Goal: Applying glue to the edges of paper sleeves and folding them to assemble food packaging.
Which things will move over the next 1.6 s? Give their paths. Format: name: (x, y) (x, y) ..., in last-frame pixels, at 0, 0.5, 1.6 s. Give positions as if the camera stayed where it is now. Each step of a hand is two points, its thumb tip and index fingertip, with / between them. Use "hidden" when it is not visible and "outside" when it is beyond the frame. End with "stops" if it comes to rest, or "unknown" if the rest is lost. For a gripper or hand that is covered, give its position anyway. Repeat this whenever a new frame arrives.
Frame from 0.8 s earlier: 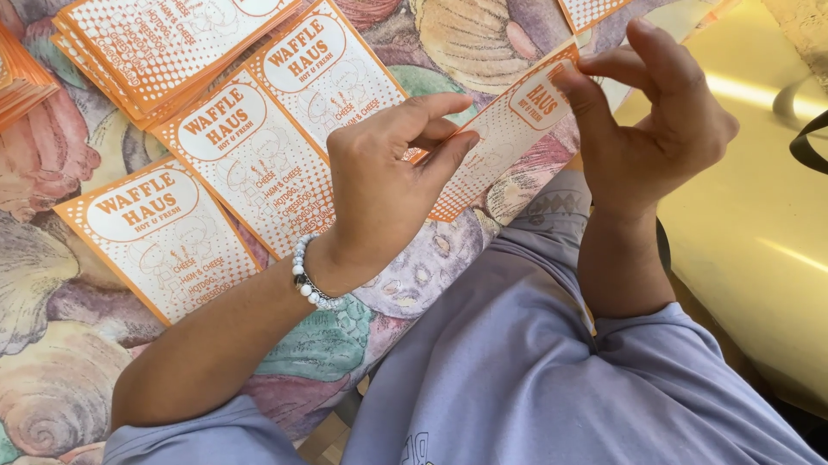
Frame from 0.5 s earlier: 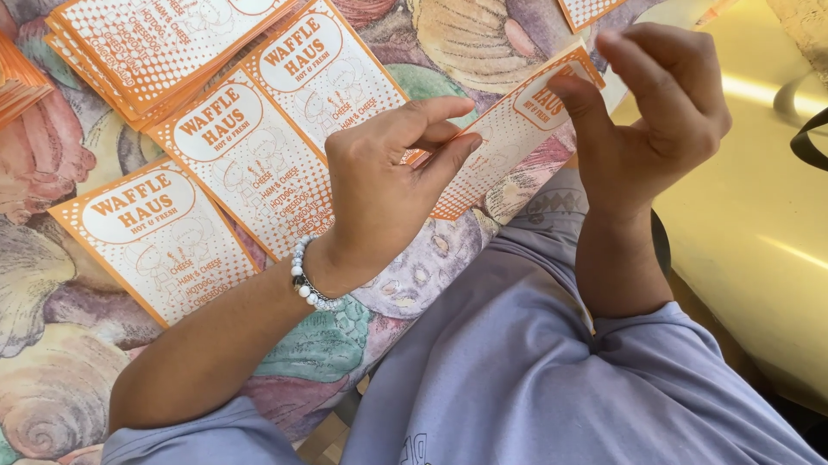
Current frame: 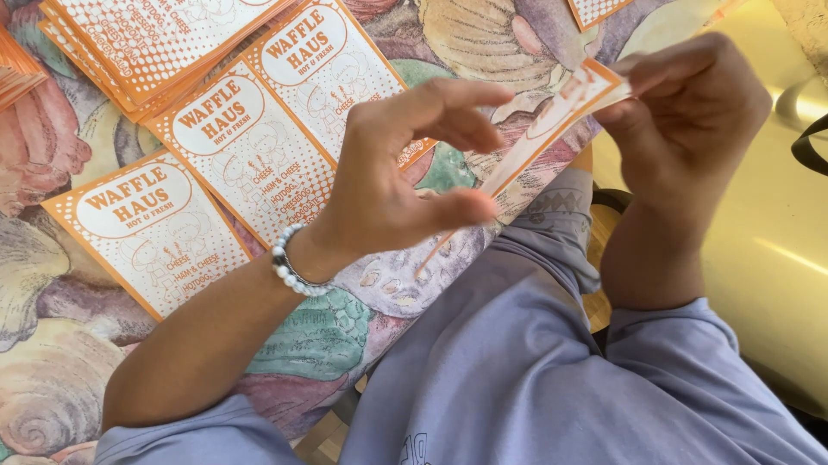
orange and white Waffle Haus paper sleeve: (520, 158) (482, 256) (482, 273)
left hand: (482, 183)/(504, 93) (494, 143)/(511, 128) (495, 222)/(486, 227)
right hand: (598, 100)/(628, 85) (522, 183)/(509, 52) (524, 231)/(515, 129)

